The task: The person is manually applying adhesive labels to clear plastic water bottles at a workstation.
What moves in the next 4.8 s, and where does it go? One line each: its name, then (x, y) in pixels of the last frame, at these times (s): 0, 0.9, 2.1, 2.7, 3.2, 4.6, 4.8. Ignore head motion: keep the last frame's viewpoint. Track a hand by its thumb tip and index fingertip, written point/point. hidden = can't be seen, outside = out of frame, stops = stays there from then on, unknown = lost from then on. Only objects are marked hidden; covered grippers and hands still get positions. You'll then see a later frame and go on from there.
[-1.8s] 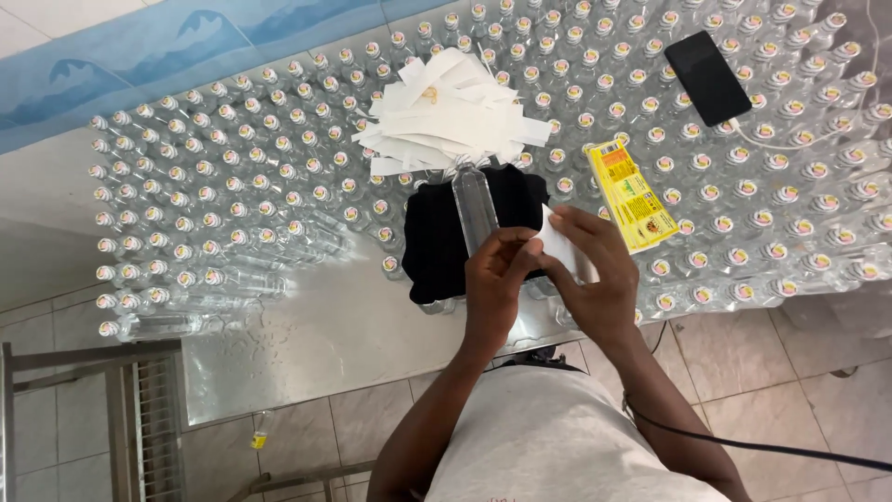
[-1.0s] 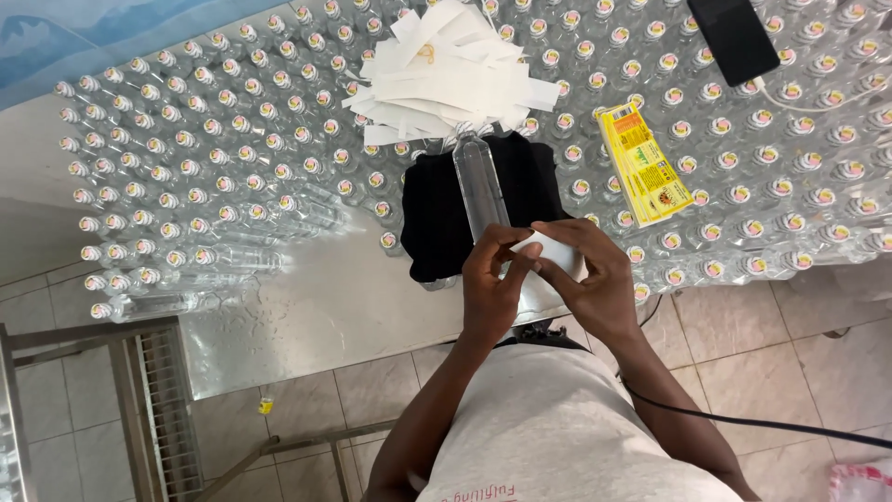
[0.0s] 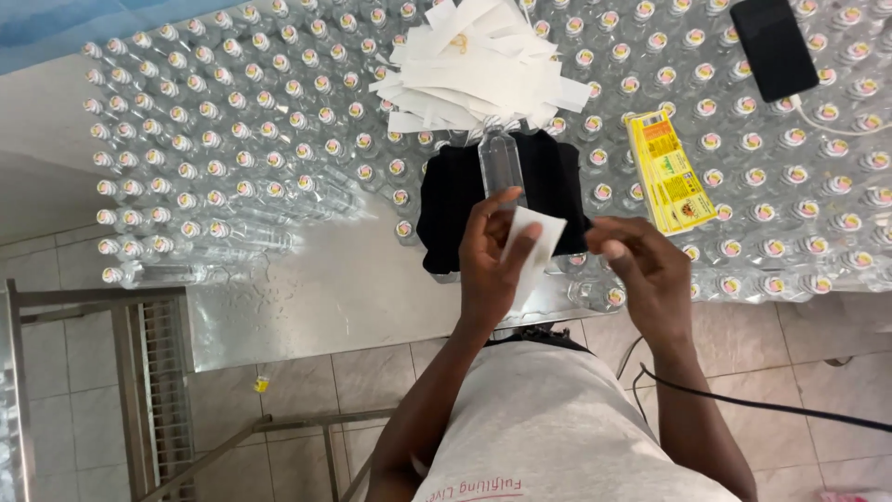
yellow adhesive label: (532, 251) (603, 234) (702, 221) (527, 211) (531, 227) (505, 227) (506, 227)
white label backing strip: (532, 251) (594, 240) (502, 78) (502, 78) hidden hidden hidden
left hand: (534, 229)/(516, 193) (591, 227)/(625, 206) (423, 43)/(384, 35) (505, 222)/(495, 204) (504, 256)/(490, 230) (492, 238)/(486, 231) (494, 238)/(485, 227)
right hand: (598, 243)/(593, 232) (602, 246)/(598, 236) (743, 239)/(752, 223) (592, 228)/(586, 202) (559, 221)/(563, 226) (519, 222)/(530, 220) (522, 224)/(530, 221)

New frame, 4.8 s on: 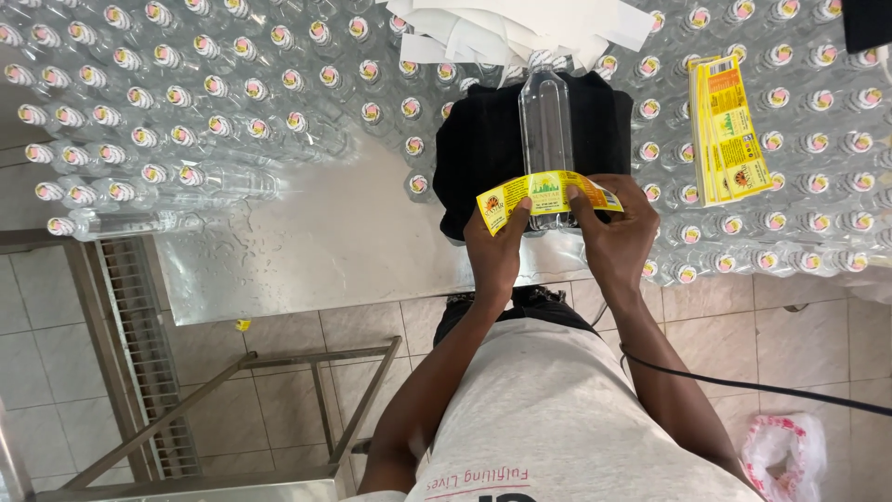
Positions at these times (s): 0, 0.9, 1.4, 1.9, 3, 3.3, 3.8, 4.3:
clear plastic bottle: (548, 142) (554, 127) (439, 198) (478, 222) (447, 243) (395, 293) (309, 433) outside
yellow adhesive label: (546, 191) (561, 194) (496, 252) (525, 291) (384, 269) (363, 325) hidden hidden
left hand: (531, 203)/(517, 187) (496, 196)/(472, 159) (451, 185)/(408, 146) (511, 243)/(465, 183) (422, 282)/(361, 256) (409, 306)/(350, 284) (321, 412)/(299, 430) outside
right hand: (568, 190)/(577, 187) (571, 218)/(602, 182) (499, 270)/(530, 218) (540, 272)/(510, 215) (398, 311)/(409, 231) (382, 370)/(343, 311) (310, 429)/(261, 409) (364, 314)/(334, 290)

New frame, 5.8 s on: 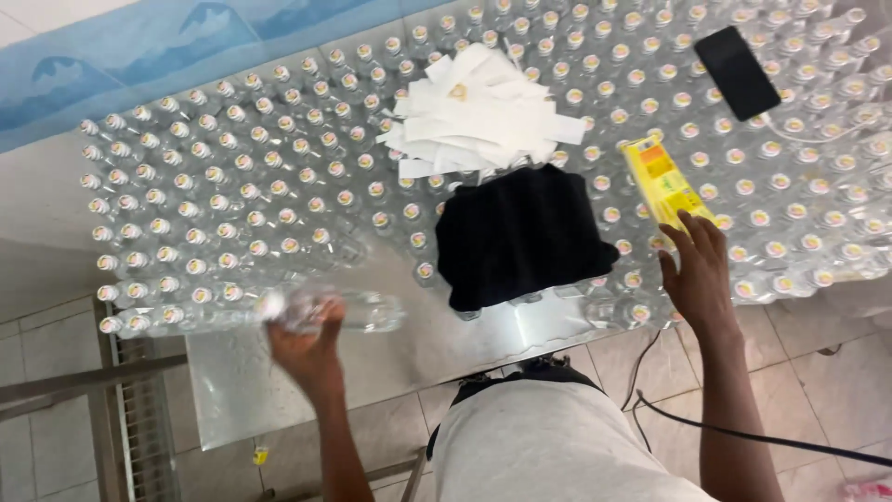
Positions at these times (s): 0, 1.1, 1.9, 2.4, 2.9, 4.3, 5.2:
clear plastic bottle: (334, 311) (530, 226) (525, 218) stops
yellow adhesive label: (666, 185) (681, 191) (640, 258) (632, 276) (589, 249) (711, 213) (614, 227)
white label backing strip: hidden hidden (668, 256) (641, 257) (609, 249) (546, 152) (511, 115)
left hand: (336, 309)/(292, 302) (563, 184)/(516, 177) (614, 255)/(605, 240) (602, 261)/(587, 253) (553, 229)/(531, 217) (465, 116)/(467, 115) (593, 286)/(569, 253)
right hand: (660, 252)/(662, 227) (724, 230)/(717, 223) (619, 267)/(634, 234) (632, 248)/(629, 241) (714, 263)/(704, 257) (770, 243)/(772, 240) (613, 275)/(604, 251)

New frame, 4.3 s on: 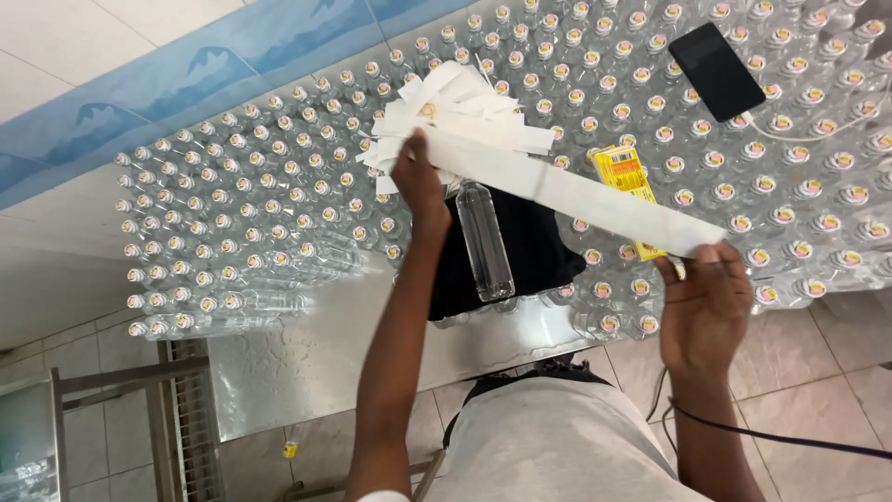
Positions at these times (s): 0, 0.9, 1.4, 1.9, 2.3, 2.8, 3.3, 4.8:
clear plastic bottle: (484, 240) (484, 240) (484, 240) (484, 240) (484, 240) (484, 240) (479, 226) (380, 301)
yellow adhesive label: (648, 224) (537, 241) (483, 270) (488, 266) (491, 268) (491, 267) (499, 256) (415, 350)
white label backing strip: (495, 166) (434, 137) hidden hidden hidden hidden hidden hidden
left hand: (420, 134)/(428, 132) (519, 298)/(498, 266) (450, 277)/(444, 273) (462, 279)/(454, 278) (463, 280)/(458, 282) (464, 280)/(458, 288) (477, 274)/(465, 286) (407, 301)/(343, 251)
right hand: (706, 255)/(709, 252) (534, 289)/(529, 265) (501, 285)/(509, 274) (500, 261)/(517, 256) (502, 262)/(517, 256) (505, 260)/(518, 254) (485, 275)/(525, 253) (451, 333)/(445, 277)

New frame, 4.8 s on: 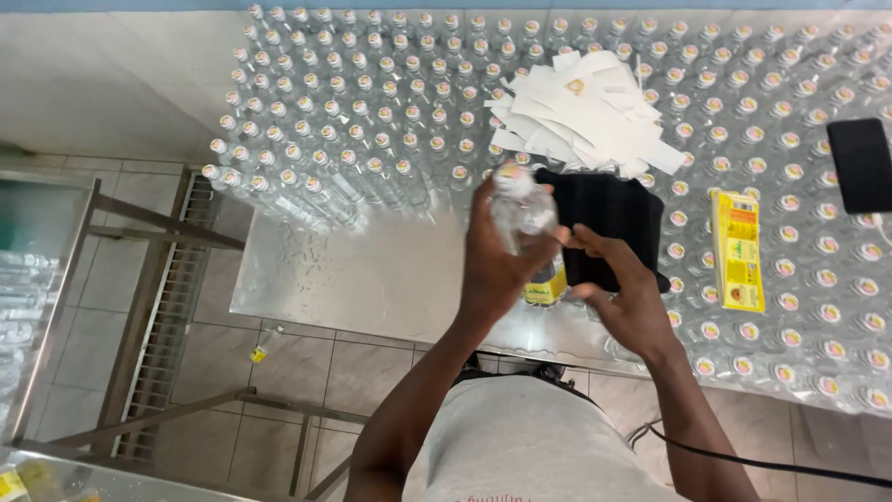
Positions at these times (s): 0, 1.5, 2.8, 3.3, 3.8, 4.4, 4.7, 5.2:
clear plastic bottle: (527, 226) (344, 393) outside hidden hidden hidden hidden hidden
clear plastic bottle: (339, 205) hidden hidden hidden (432, 214) (604, 230) (636, 228) (662, 216)
yellow adhesive label: hidden hidden hidden hidden (765, 251) (765, 251) (783, 282) (709, 278)
white label backing strip: hidden hidden hidden hidden hidden hidden (843, 279) (777, 277)
left hand: (566, 233)/(513, 166) (369, 400)/(344, 370) outside (345, 189)/(304, 191) (437, 211)/(397, 182) (630, 198)/(581, 185) (663, 199)/(615, 176) (717, 260)/(714, 244)
right hand: (567, 286)/(573, 235) (357, 418)/(319, 390) (461, 285)/(449, 263) (596, 310)/(597, 291) (739, 319)/(750, 293) (768, 320)/(763, 305) (826, 302)/(830, 289) (734, 270)/(766, 251)

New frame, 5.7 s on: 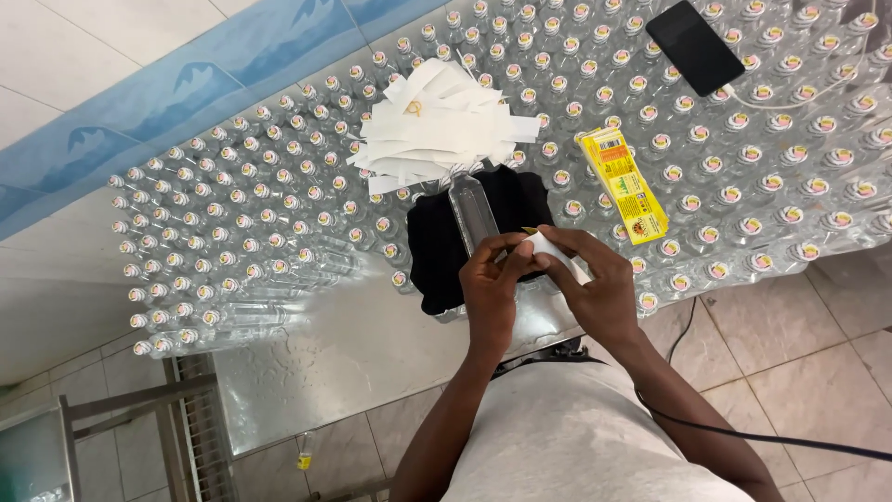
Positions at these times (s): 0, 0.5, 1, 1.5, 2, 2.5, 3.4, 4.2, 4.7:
yellow adhesive label: (553, 251) (541, 253) (539, 239) (557, 291) (609, 242) (569, 246) (596, 230) (481, 266) (486, 255)
white label backing strip: (553, 251) (542, 253) (540, 241) (561, 291) (608, 246) (560, 251) (434, 129) stops
left hand: (526, 244)/(525, 237) (527, 248)/(528, 244) (462, 243)/(463, 242) (533, 248)/(528, 240) (576, 276)/(582, 231) (548, 221)/(561, 218) (501, 232)/(505, 220) (441, 279)/(432, 276) (458, 265)/(445, 273)
right hand: (537, 256)/(541, 231) (536, 260)/(535, 239) (610, 252)/(609, 254) (554, 254)/(556, 236) (629, 241)/(629, 238) (596, 248)/(593, 240) (642, 232)/(638, 222) (496, 274)/(500, 271) (493, 262)/(512, 250)

